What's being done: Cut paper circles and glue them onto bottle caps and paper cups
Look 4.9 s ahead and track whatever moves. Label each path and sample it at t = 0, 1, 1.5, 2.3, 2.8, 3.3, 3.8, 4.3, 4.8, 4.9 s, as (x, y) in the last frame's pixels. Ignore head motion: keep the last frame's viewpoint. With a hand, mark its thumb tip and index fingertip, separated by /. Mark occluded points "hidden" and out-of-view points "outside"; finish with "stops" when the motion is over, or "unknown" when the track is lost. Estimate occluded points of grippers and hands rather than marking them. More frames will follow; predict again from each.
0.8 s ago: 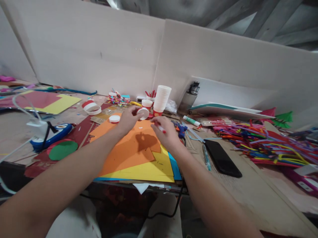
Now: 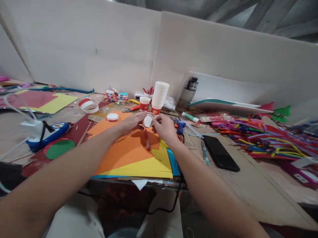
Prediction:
white paper cup base: (148, 121) (153, 119) (152, 119) (151, 116) (148, 113) (149, 115) (149, 117) (149, 115) (150, 118) (150, 117)
cap with blue paper circle: hidden (139, 117) (139, 118) (139, 126) stops
left hand: (149, 112)/(153, 118) (146, 120)/(144, 114) (144, 119)/(142, 116) (144, 119)/(145, 116) (151, 122)/(152, 108) (151, 123)/(156, 110) (151, 124)/(154, 113) (151, 121)/(154, 113) (152, 124)/(154, 116) (152, 124)/(153, 115)
right hand: (152, 121)/(154, 123) (158, 119)/(159, 115) (158, 119)/(156, 117) (156, 120)/(155, 116) (151, 119)/(152, 115) (151, 113)/(153, 115) (151, 116)/(150, 116) (150, 116)/(149, 116) (151, 120)/(147, 118) (152, 121)/(148, 118)

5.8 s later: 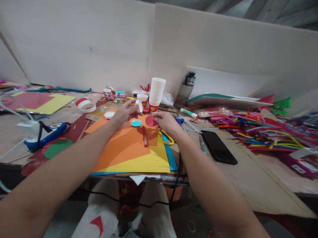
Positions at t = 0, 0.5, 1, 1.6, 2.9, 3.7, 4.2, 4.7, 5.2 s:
white paper cup base: (139, 106) (138, 103) (138, 102) (130, 94) (131, 97) (130, 97) stops
red paper circle: (151, 121) (150, 134) stops
yellow and red handled scissors: (163, 135) (161, 130) (158, 124) (152, 112) (147, 120) (147, 119) stops
left hand: (140, 104)/(141, 102) (135, 100)/(138, 97) (138, 103)/(138, 100) (131, 97)/(134, 93) (131, 98)/(135, 96) (130, 97)/(134, 95) (130, 96)/(132, 98) (132, 97)/(133, 99) (133, 97)/(134, 99)
right hand: (154, 120)/(150, 121) (163, 130)/(166, 127) unknown

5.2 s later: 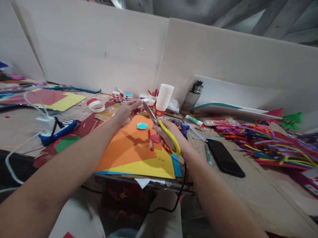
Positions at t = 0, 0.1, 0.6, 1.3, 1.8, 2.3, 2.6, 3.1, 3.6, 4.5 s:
white paper cup base: (141, 103) (141, 103) (141, 103) (139, 104) (136, 105) (136, 105) (136, 106) (136, 106) (138, 108) (139, 110)
left hand: (143, 101)/(144, 102) (143, 101)/(144, 102) (144, 101)/(144, 104) (138, 95)/(140, 103) (141, 98)/(138, 106) (140, 98)/(136, 106) (141, 100)/(137, 106) (141, 102)/(138, 108) stops
right hand: (153, 127)/(156, 131) (153, 126)/(156, 131) (154, 126)/(156, 131) (151, 129)/(153, 129) (155, 128)/(153, 120) (156, 128)/(152, 120) (157, 128)/(153, 123) (158, 129)/(153, 124) (159, 128)/(154, 121) (161, 129)/(156, 120)

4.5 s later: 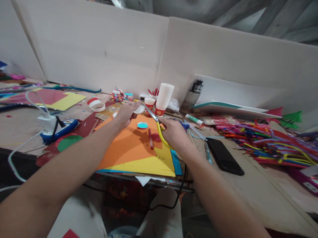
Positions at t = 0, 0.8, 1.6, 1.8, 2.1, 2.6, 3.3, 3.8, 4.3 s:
white paper cup base: (139, 109) (143, 108) (148, 115) (147, 113) (140, 105) stops
yellow and red handled scissors: (158, 122) (167, 117) (162, 122) (163, 119) (160, 122) (157, 125) stops
left hand: (143, 100)/(140, 107) (148, 110)/(143, 105) (152, 117)/(147, 111) (150, 116)/(145, 111) (142, 108)/(140, 101) (142, 108)/(146, 101) stops
right hand: (162, 128)/(156, 119) (159, 118)/(160, 118) (154, 121)/(159, 130) (156, 120)/(160, 127) (153, 123)/(157, 129) (151, 126)/(150, 131) (151, 126)/(151, 133) (151, 127)/(152, 134) (147, 128)/(151, 133)

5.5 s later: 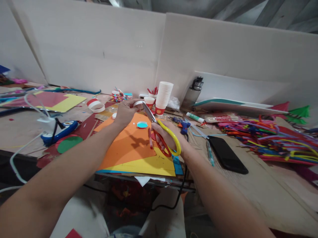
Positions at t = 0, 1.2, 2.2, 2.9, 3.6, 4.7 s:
white paper cup base: (139, 104) (141, 108) (138, 106) (142, 108) (142, 111) (142, 114)
yellow and red handled scissors: (157, 124) (158, 124) (167, 120) (163, 122) (162, 123) (162, 125)
left hand: (143, 106)/(145, 100) (145, 108)/(146, 106) (141, 104)/(141, 104) (145, 110)/(145, 109) (147, 111)/(143, 111) (146, 110)/(144, 111)
right hand: (151, 123)/(155, 132) (151, 124)/(156, 133) (163, 122)/(161, 118) (166, 127)/(161, 118) (166, 127)/(160, 119) (167, 128)/(160, 123)

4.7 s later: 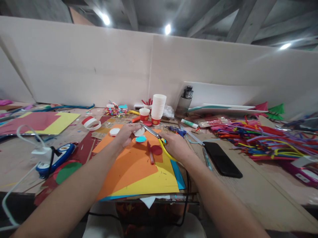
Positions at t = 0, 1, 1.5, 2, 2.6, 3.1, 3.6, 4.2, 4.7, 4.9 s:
white paper cup base: (139, 131) (136, 130) (137, 131) (136, 129) (143, 129) (135, 126) (137, 128) (137, 130) (135, 130) (134, 130)
left hand: (143, 126)/(141, 127) (140, 125)/(139, 127) (140, 126)/(140, 126) (140, 125)/(139, 125) (145, 129)/(146, 126) (139, 121)/(138, 121) (141, 124)/(141, 124) (141, 126)/(140, 126) (139, 126)/(135, 127) (137, 126)/(136, 126)

